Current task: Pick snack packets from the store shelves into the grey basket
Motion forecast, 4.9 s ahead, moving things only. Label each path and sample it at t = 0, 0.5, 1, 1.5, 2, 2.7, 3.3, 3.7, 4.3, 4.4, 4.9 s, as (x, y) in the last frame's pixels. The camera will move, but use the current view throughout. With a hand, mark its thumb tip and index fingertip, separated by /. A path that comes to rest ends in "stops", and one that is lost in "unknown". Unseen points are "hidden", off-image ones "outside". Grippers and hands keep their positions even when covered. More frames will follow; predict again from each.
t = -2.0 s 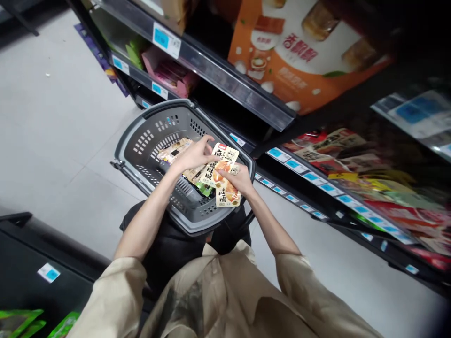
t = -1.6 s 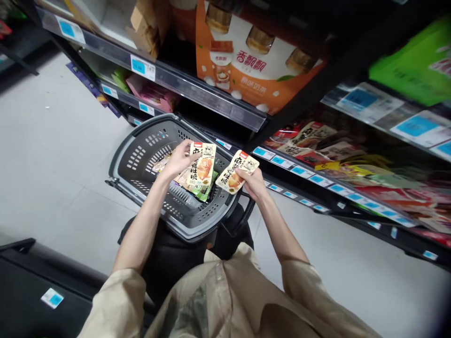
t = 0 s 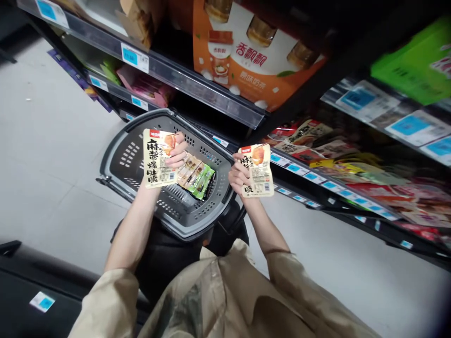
cream snack pouch with red logo: (160, 158) (175, 158) (195, 169) hidden hidden hidden hidden hidden hidden hidden hidden
cream snack pouch with red logo: (256, 170) (257, 171) (216, 172) (217, 176) (280, 159) (305, 135) (306, 134) (307, 142) (301, 140) stops
left hand: (169, 132)/(180, 133) (185, 138)/(188, 144) (199, 152)/(196, 153) (216, 172)/(217, 161) (218, 169)/(220, 164) (217, 173)/(218, 173) (208, 168)/(210, 168) (202, 167)/(201, 167) (187, 170)/(187, 165) (186, 170)/(186, 165) (154, 153)/(152, 148)
right hand: (244, 158)/(230, 161) (245, 159)/(230, 163) (221, 157)/(220, 156) (211, 180)/(214, 169) (268, 166)/(274, 165) (300, 133)/(303, 133) (307, 137)/(314, 123) (312, 141)/(324, 129) (298, 126)/(309, 132) (294, 135)/(303, 137) (230, 230)/(214, 209)

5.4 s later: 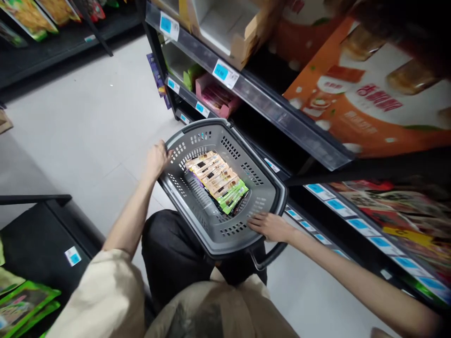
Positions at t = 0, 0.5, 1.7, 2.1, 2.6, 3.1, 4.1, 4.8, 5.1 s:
grey shopping basket: (220, 188) (203, 160) (198, 166) (163, 165) (144, 147) (142, 151) (147, 150) (5, 79) (5, 79)
bunch of green snack sticks: (233, 196) (233, 196) (233, 196) (233, 196) (233, 196) (233, 196) (193, 189) (115, 139) hidden
left hand: (172, 151)/(163, 147) (163, 145)/(154, 144) (156, 165)/(143, 157) (110, 164)/(103, 162) (132, 206)/(112, 194) (131, 208)/(111, 194) (135, 210)/(115, 198) unknown
right hand: (261, 232)/(246, 228) (251, 223)/(240, 220) (254, 225)/(237, 224) (220, 214)/(210, 216) (189, 200)/(179, 196) (189, 163)/(181, 159) (188, 165)/(188, 169) unknown

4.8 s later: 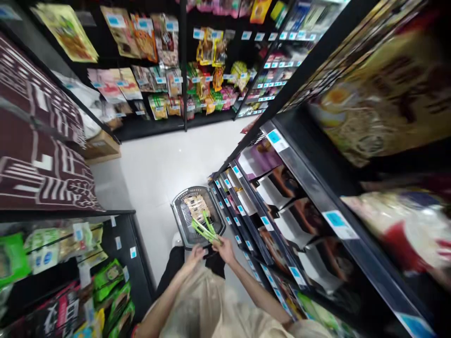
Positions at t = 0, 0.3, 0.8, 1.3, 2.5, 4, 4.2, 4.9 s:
bunch of green snack sticks: (206, 229) (175, 247) (168, 274) (183, 281) (185, 289) (190, 294) (198, 287) (170, 283)
left hand: (208, 252)/(205, 246) (182, 254)/(180, 236) (176, 275)/(184, 270) (187, 283)/(189, 268) (190, 310)/(190, 280) (186, 322)/(188, 283) (182, 301)/(181, 277) (178, 268)/(172, 254)
right hand: (213, 239)/(210, 239) (188, 267)/(182, 255) (175, 310)/(180, 286) (192, 268)/(190, 261) (198, 286)/(199, 280) (201, 280)/(201, 283) (217, 279)/(218, 274) (164, 304)/(174, 289)

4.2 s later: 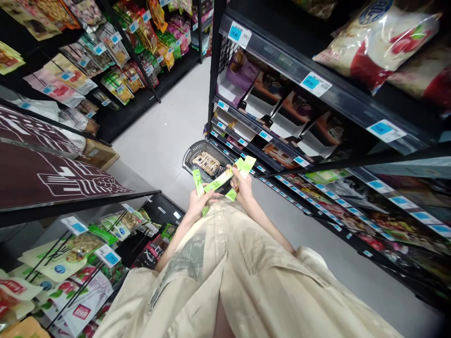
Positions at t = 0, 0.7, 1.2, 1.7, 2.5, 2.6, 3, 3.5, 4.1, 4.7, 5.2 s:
bunch of green snack sticks: (222, 180) (202, 184) (206, 189) (208, 188) (206, 187) (207, 186) (200, 191) (203, 191) (213, 191) (222, 189) (236, 174)
left hand: (215, 190)/(210, 186) (200, 168)/(194, 169) (205, 183)/(203, 177) (191, 171)/(201, 174) (188, 173)/(203, 175) (189, 172)/(197, 171) (173, 169)/(186, 170) (170, 172)/(186, 169) (199, 168)/(199, 172) (226, 181)/(218, 179) (238, 160)/(234, 165)
right hand: (231, 167)/(233, 169) (205, 196)/(208, 191) (209, 191)/(208, 192) (207, 196)/(209, 191) (203, 200)/(209, 193) (204, 198)/(210, 193) (202, 203)/(205, 195) (201, 206)/(210, 198) (215, 180)/(211, 188) (222, 187)/(223, 191) (235, 170)/(231, 173)

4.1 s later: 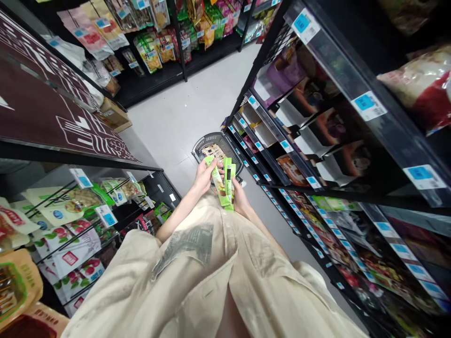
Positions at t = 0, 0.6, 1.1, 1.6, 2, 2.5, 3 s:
bunch of green snack sticks: (223, 184) (231, 185) (248, 175) (256, 166) (251, 155) (225, 150) (232, 140)
left hand: (218, 157)/(215, 161) (237, 178)/(230, 174) (254, 161)/(248, 164) (261, 158)/(251, 161) (253, 149)/(251, 150) (227, 144)/(227, 147) (231, 140)/(231, 141)
right hand: (229, 174)/(221, 180) (232, 182)/(231, 187) (249, 170)/(242, 172) (269, 179)/(263, 173) (252, 163)/(252, 165) (230, 154)/(231, 155) (234, 143)/(236, 144)

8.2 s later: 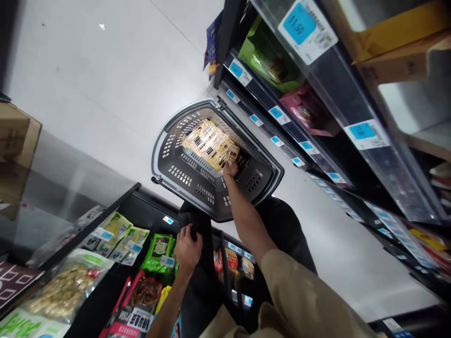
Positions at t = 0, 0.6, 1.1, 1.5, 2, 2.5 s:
bunch of beige snack sticks: (228, 157) (253, 249) outside hidden hidden hidden
left hand: (195, 232)/(192, 224) (234, 289)/(236, 275) unknown
right hand: (226, 161)/(230, 163) (256, 282)/(243, 269) unknown

